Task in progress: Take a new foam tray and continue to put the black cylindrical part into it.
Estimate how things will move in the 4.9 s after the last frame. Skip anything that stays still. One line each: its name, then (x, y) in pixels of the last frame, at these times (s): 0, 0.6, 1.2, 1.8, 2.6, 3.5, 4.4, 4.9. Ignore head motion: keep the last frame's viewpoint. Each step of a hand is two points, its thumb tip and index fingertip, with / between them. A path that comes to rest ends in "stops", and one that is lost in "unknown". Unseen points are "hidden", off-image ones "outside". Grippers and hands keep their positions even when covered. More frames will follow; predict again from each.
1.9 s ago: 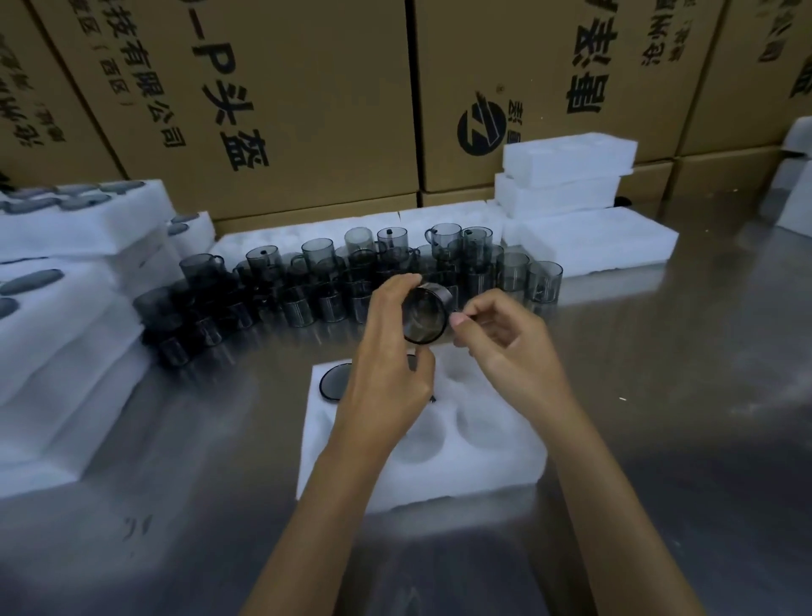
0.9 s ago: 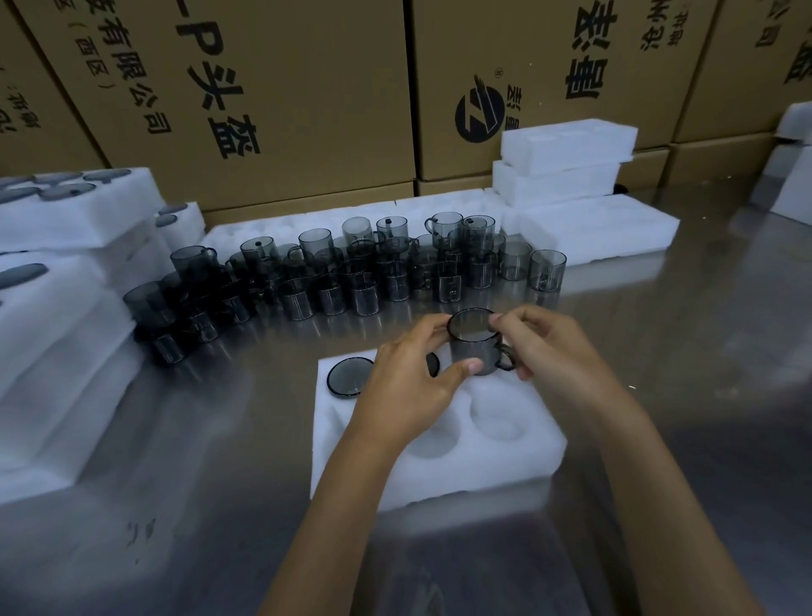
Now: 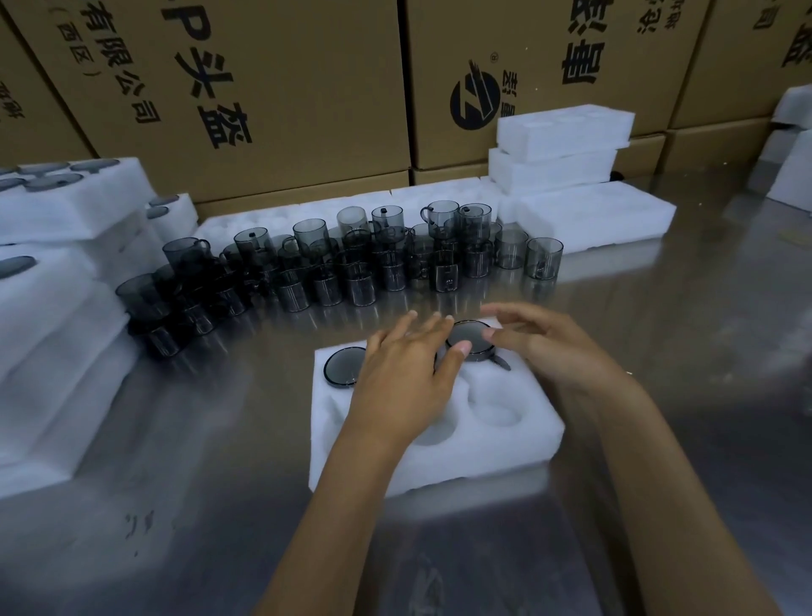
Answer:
smoky black cup: (476, 221) (476, 221) (476, 221) (478, 221) (463, 277) (482, 357) (501, 386) (498, 397)
left hand: (462, 340)/(451, 311) (461, 345)/(452, 319) (459, 323)/(455, 312) (474, 238)/(474, 221) (463, 308)/(467, 260) (510, 398)/(471, 322) (522, 411)/(487, 365) (499, 401)/(477, 378)
right hand: (480, 333)/(476, 308) (476, 334)/(476, 322) (481, 305)/(471, 310) (519, 297)/(504, 296) (489, 270)/(484, 260) (482, 330)/(481, 348) (481, 348)/(473, 333) (476, 368)/(474, 304)

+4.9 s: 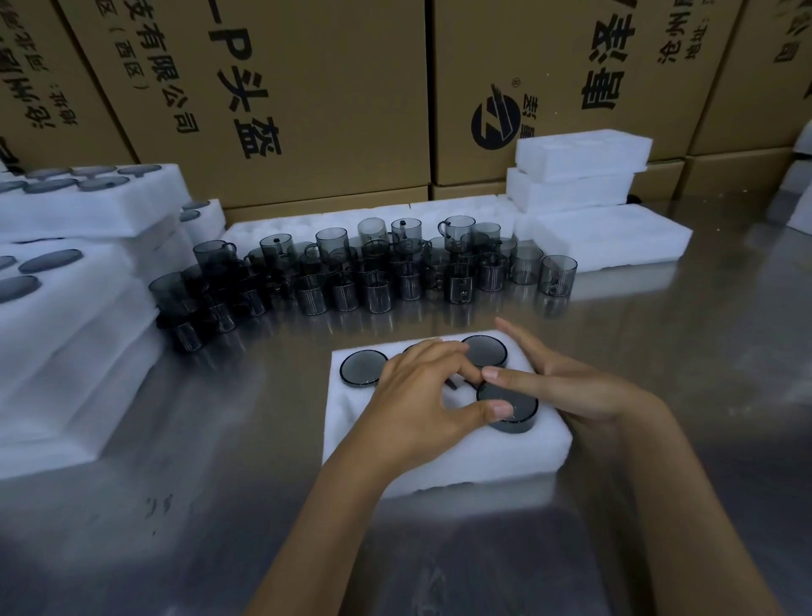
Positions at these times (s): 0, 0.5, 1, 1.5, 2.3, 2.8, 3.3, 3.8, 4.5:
smoky black cup: (459, 232) (459, 232) (459, 232) (459, 232) (472, 224) (443, 262) (417, 318) (417, 322) (438, 397)
left hand: (508, 408)/(488, 385) (508, 411)/(489, 380) (473, 356)/(480, 356) (426, 265)/(433, 255) (481, 242)/(465, 236) (461, 291)/(427, 229) (409, 355)/(412, 281) (442, 359)/(412, 293) (410, 395)/(416, 372)
right hand: (487, 374)/(487, 315) (480, 375)/(485, 316) (476, 357)/(475, 314) (499, 319)/(491, 317) (507, 322)/(494, 322) (502, 306)/(503, 287) (432, 353)/(421, 286) (421, 351)/(422, 303) (460, 427)/(436, 373)

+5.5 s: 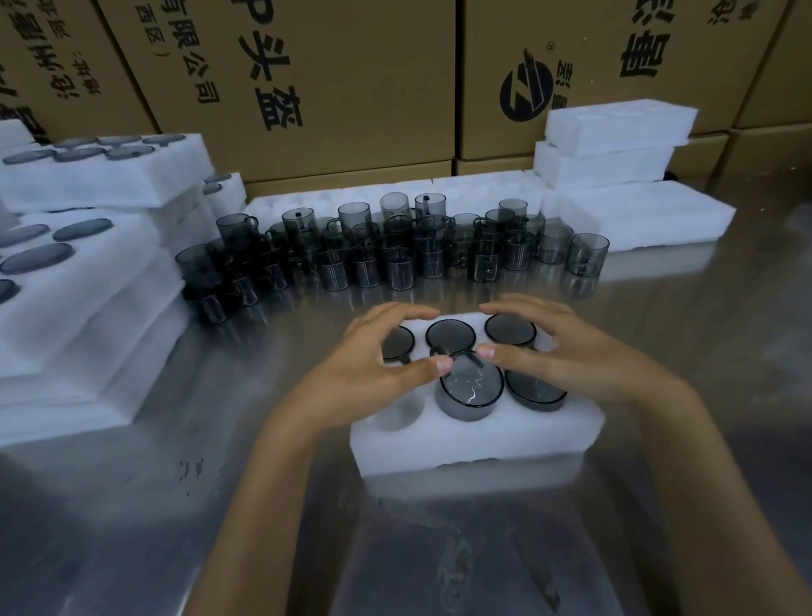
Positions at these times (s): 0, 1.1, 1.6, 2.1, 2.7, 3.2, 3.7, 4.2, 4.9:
smoky black cup: (355, 220) (356, 218) (362, 216) (421, 275) (437, 300) (431, 302) (430, 324) (404, 384) (405, 401)
left hand: (448, 359)/(443, 314) (354, 228)/(352, 207) (362, 225)/(365, 224) (413, 312)/(421, 300) (411, 330)/(395, 263) (421, 339)/(404, 273) (402, 337)/(398, 265) (374, 357)/(374, 339) (386, 381)/(365, 314)
right hand: (484, 357)/(471, 308) (570, 286)/(548, 287) (586, 284)/(558, 284) (459, 313)/(468, 238) (413, 332)/(434, 264) (408, 339)/(426, 267) (407, 341)/(436, 310) (360, 427)/(392, 384) (403, 366)/(409, 324)

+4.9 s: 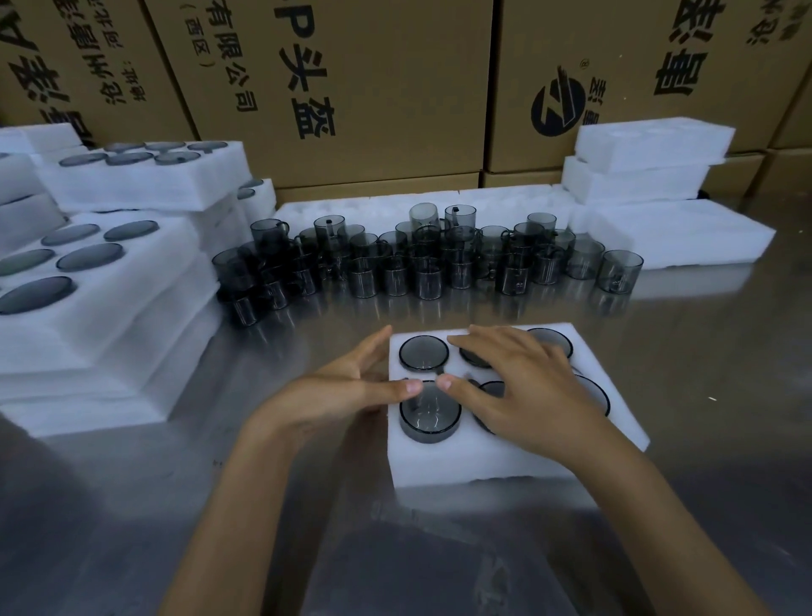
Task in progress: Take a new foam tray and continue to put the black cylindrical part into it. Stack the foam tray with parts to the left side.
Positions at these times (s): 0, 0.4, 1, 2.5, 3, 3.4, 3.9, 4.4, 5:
white foam tray: (507, 406) (507, 406) (504, 396) outside (96, 201) (178, 204) stops
white foam tray: (678, 231) (678, 231) (678, 231) (678, 231) (678, 231) (678, 231) (678, 231) (681, 232) (731, 211)
smoky black cup: (430, 411) (429, 411) outside outside outside outside hidden hidden hidden
left hand: (424, 392)/(398, 323) (427, 401)/(422, 342) (437, 401)/(418, 298) (331, 319)/(362, 320) unknown
right hand: (442, 378)/(444, 335) (438, 381)/(446, 330) (551, 307)/(551, 346) (167, 161)/(158, 184) unknown

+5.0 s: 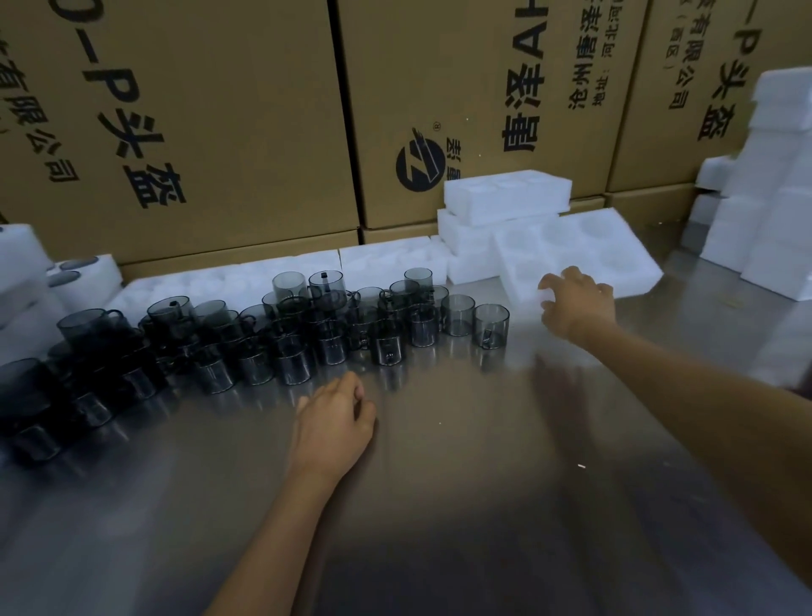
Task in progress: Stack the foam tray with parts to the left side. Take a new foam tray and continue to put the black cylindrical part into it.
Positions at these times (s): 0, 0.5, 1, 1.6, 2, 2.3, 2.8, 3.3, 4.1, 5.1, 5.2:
white foam tray: (576, 258) (428, 281) (357, 464) (383, 461) (344, 534) stops
smoky black cup: (491, 325) (491, 325) (491, 325) (491, 325) (491, 322) (498, 331) (303, 416) (302, 428) (278, 452) (246, 475) (244, 477)
left hand: (361, 395)/(359, 398) (274, 383)/(290, 373) (271, 433)/(266, 398) (280, 438)/(275, 395) (301, 422)/(299, 397) (309, 432)/(312, 407) (276, 442)/(270, 395) (307, 469)/(287, 373) (305, 477)/(280, 396) (240, 465)/(256, 428) (235, 464)/(248, 432)
right hand: (549, 300)/(546, 285) (388, 341)/(384, 314) (311, 523)/(312, 449) (488, 333)/(496, 314) (473, 320)/(515, 305) (478, 314)/(499, 319) (273, 421)/(296, 386) (300, 472)/(293, 391) (318, 446)/(308, 420) (291, 458)/(274, 446) (314, 410)/(296, 394)

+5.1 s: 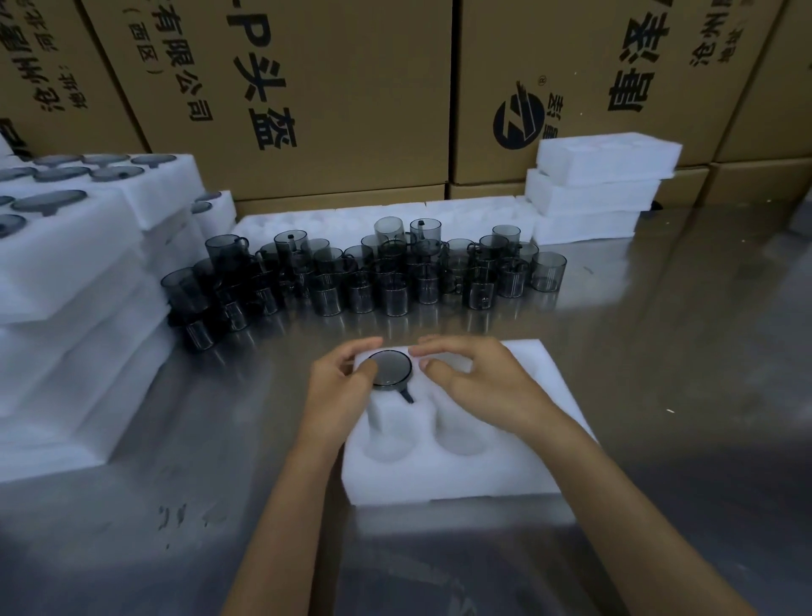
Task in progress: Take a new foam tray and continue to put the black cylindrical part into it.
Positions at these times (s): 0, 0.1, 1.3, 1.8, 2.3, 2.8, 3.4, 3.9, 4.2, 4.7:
smoky black cup: (480, 291) (480, 291) (434, 327) (454, 344) (453, 359) (447, 366) stops
smoky black cup: (511, 279) (511, 279) (511, 279) (511, 279) (511, 279) (511, 279) (480, 270) (471, 281) (457, 293) (502, 309)
left hand: (371, 367)/(385, 340) (367, 366)/(379, 342) (414, 357)/(406, 290) (439, 366)/(428, 305) (441, 359)/(436, 327) (433, 363)/(432, 340) (354, 345)/(367, 341) (349, 341)/(361, 332) (375, 334)/(377, 311) (484, 342)/(473, 289)
right hand: (421, 363)/(405, 353) (436, 330)/(420, 315) (428, 361)/(434, 280) (452, 361)/(456, 307) (461, 353)/(447, 324) (457, 362)/(445, 338) (460, 290)/(457, 260) (459, 294)/(475, 281) (452, 329)/(465, 260) (495, 345)/(514, 283)

